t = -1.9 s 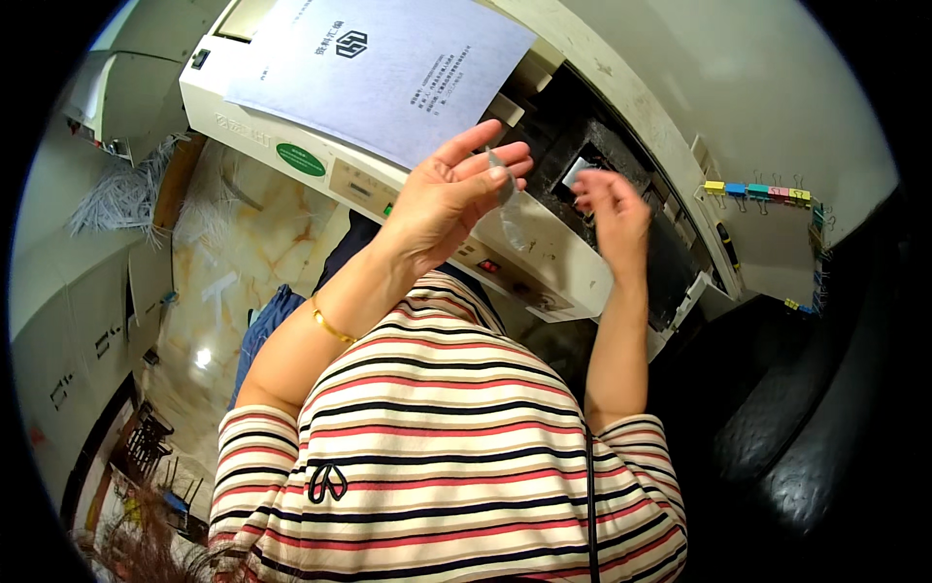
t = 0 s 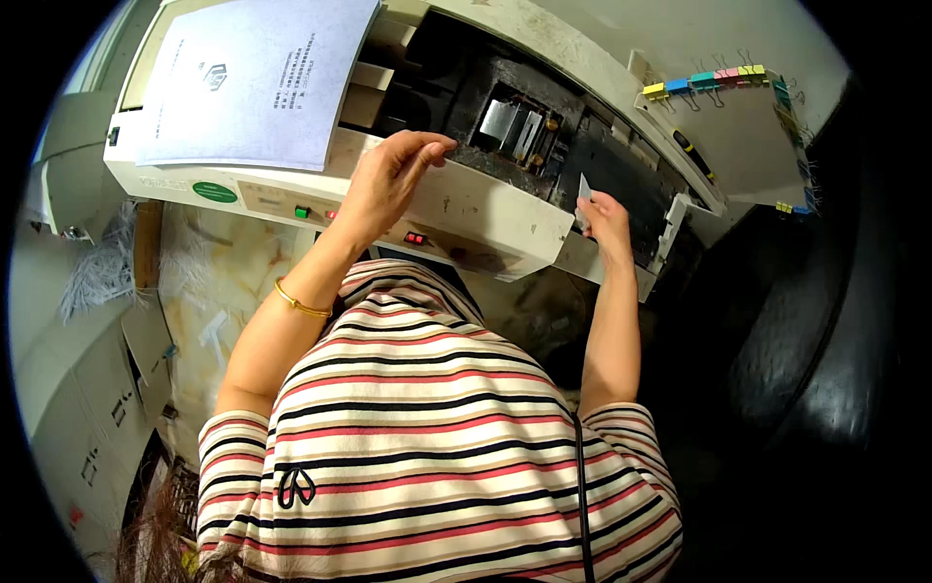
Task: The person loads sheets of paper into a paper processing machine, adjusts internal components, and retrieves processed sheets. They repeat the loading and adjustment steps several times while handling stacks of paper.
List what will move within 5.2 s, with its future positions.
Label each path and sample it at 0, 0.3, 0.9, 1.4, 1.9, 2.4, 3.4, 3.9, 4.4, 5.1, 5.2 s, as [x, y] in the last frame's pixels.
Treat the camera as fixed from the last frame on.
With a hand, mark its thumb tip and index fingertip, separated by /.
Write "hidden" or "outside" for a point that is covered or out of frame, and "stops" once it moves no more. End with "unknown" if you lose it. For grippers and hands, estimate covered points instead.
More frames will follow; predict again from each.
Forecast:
small metal scraper blade: [584, 197] [567, 185] [563, 183] [574, 158] [572, 138] [558, 152] [567, 130] [543, 169] [599, 58] stops
left hand: [447, 147]/[456, 147] [436, 158]/[445, 150] [435, 157]/[444, 147] [436, 154]/[444, 147] [433, 154]/[443, 143] [431, 153]/[441, 142] [433, 154]/[443, 144] [434, 157]/[445, 147] [432, 155]/[445, 144] stops
right hand: [580, 199]/[579, 198] [566, 184]/[562, 183] [564, 180]/[560, 179] [575, 161]/[570, 155] [584, 149]/[577, 132] [576, 160]/[563, 146] [581, 129]/[574, 121] [562, 158]/[547, 159] [618, 59]/[614, 56] [560, 181]/[565, 177] [557, 179]/[563, 175]

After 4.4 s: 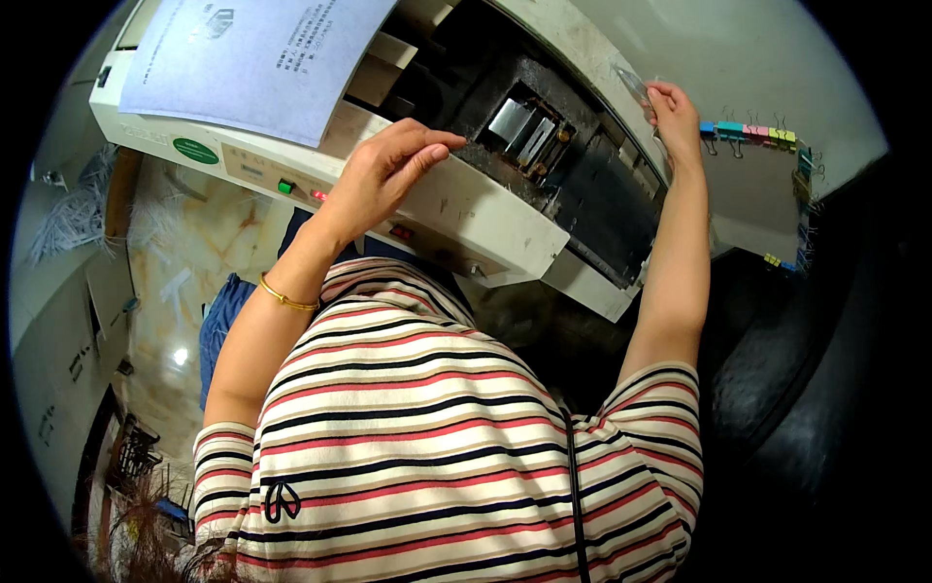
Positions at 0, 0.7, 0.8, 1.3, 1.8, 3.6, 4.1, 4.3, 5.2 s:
left hand: [443, 152]/[458, 142] [438, 152]/[453, 142] [436, 151]/[451, 141] [438, 152]/[452, 142] [441, 151]/[453, 141] [501, 147]/[507, 139] [502, 144]/[509, 132] [432, 153]/[447, 139] [319, 163]/[335, 143]
right hand: [649, 87]/[644, 83] [558, 194]/[564, 191] [556, 191]/[562, 188] [563, 185]/[564, 185] [574, 189]/[573, 186] [569, 156]/[562, 156] [563, 129]/[565, 123] [558, 110]/[561, 105] [542, 103]/[538, 96]

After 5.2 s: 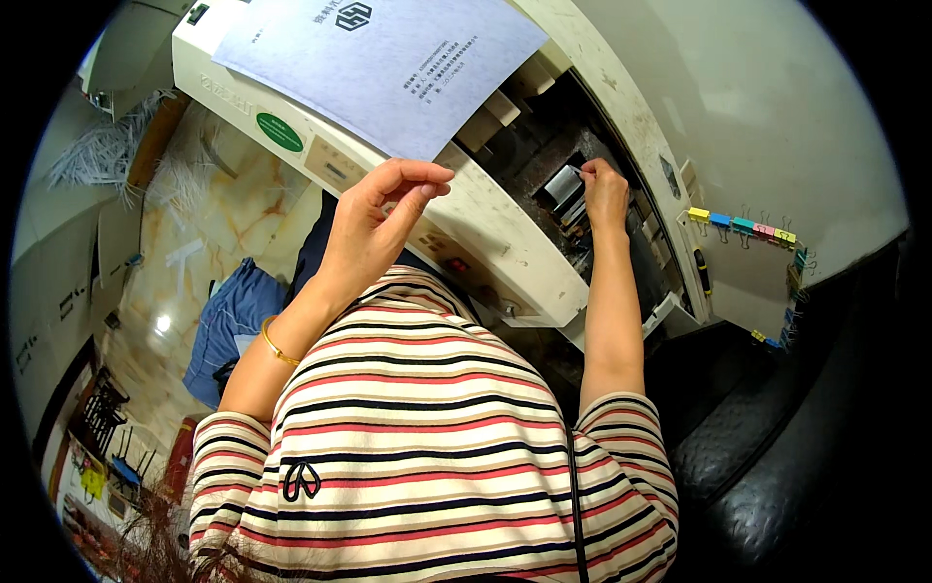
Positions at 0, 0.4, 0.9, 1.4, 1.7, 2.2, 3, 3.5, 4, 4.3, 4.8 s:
lavender-covered bound book: [386, 51] [386, 51] [386, 51] [381, 35] [371, 26] [312, 66] hidden hidden hidden hidden hidden
left hand: [427, 190]/[443, 177] [403, 184]/[421, 170] [331, 150]/[345, 138] [243, 108]/[227, 79] [279, 59]/[263, 45] [180, 112]/[194, 107] [77, 265]/[75, 258] [77, 270]/[78, 265] [73, 244]/[75, 238] [80, 260]/[80, 255] [72, 268]/[72, 265]
right hand: [590, 172]/[588, 164] [597, 172]/[596, 169] [583, 175]/[588, 171] [532, 94]/[539, 107] [524, 78]/[536, 91] [468, 85]/[477, 52] unknown

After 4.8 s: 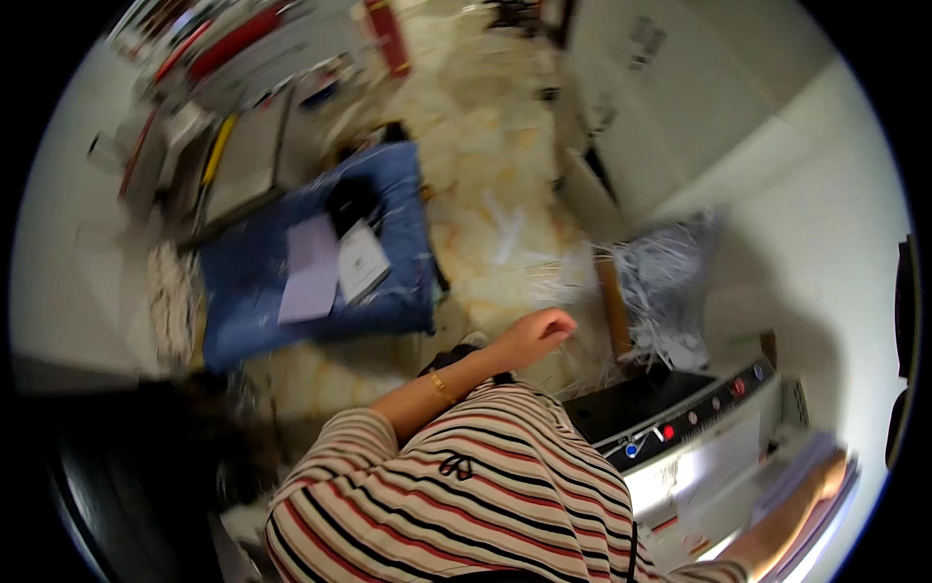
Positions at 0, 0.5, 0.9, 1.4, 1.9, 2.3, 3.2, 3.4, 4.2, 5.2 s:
white stack of printed pages: [361, 261] [361, 261] [361, 261] [361, 261] [361, 261] [365, 272] [363, 296] [371, 336] [413, 524] outside
left hand: [563, 336]/[569, 329] [526, 335]/[530, 328] [472, 317]/[473, 310] [376, 283]/[380, 286] [394, 291]/[401, 297] [388, 292]/[401, 296] [390, 326]/[385, 334] [413, 361]/[398, 376] [527, 555]/[544, 571] [542, 534]/[556, 551]
right hand: [839, 463]/[841, 466] [852, 389]/[857, 382] [675, 273]/[669, 265] [529, 239]/[533, 228] [446, 223]/[445, 222] [481, 194]/[483, 195] [337, 236]/[346, 255] [338, 282]/[331, 296] [343, 504]/[363, 506] [249, 564]/[258, 572]

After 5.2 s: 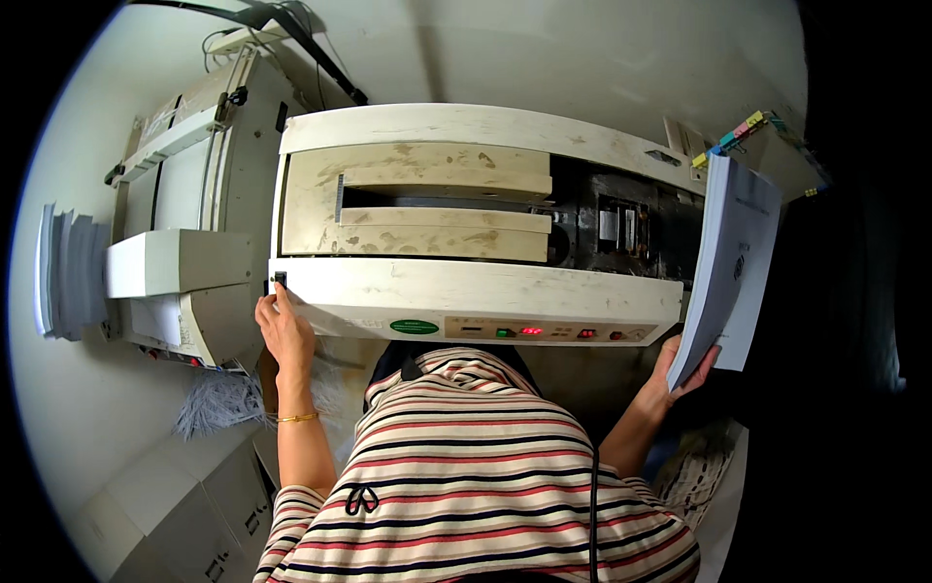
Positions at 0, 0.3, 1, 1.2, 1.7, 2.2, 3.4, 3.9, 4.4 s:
white stack of printed pages: [732, 265] [765, 332] [643, 313] [638, 312] [637, 310] [640, 309] [643, 305] [642, 307] [635, 303]
left hand: [289, 318]/[277, 286] [287, 319]/[274, 284] [288, 315]/[275, 282] [290, 316]/[275, 284] [293, 312]/[276, 282] [294, 311]/[277, 282] [297, 309]/[277, 281] [324, 279]/[301, 256] [493, 175]/[508, 170]
right hand: [716, 351]/[716, 331] [731, 399]/[735, 380] [659, 379]/[651, 357] [651, 374]/[640, 357] stops

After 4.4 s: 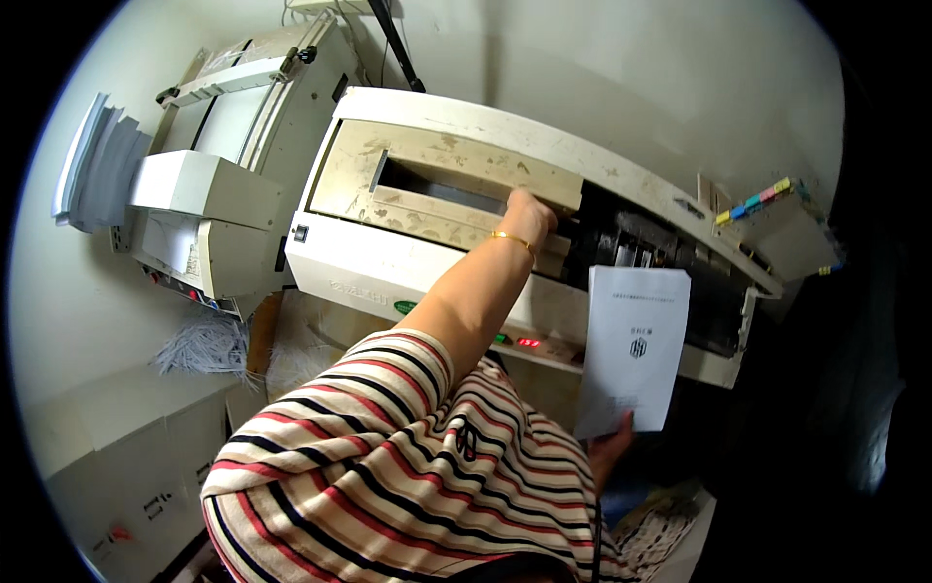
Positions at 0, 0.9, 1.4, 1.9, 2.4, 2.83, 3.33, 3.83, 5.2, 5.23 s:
white stack of printed pages: [635, 348] [641, 352] [641, 355] [632, 347] [624, 346] [624, 352] [625, 360] [623, 356] [650, 344] [655, 339]
left hand: [530, 192]/[546, 191] [547, 214]/[547, 214] [543, 231]/[547, 226] [544, 229]/[534, 218] [532, 233]/[527, 219] [551, 219]/[536, 221] [537, 220]/[531, 219] [527, 231]/[527, 220] [480, 169]/[498, 169] [473, 169]/[491, 168]
right hand: [630, 414]/[621, 403] [628, 415]/[618, 405] [622, 420]/[618, 407] [617, 415]/[611, 402] [615, 419]/[606, 406] [602, 417]/[593, 408] [614, 421]/[600, 407] [609, 417]/[600, 402] [652, 421]/[634, 398] [658, 417]/[640, 388]

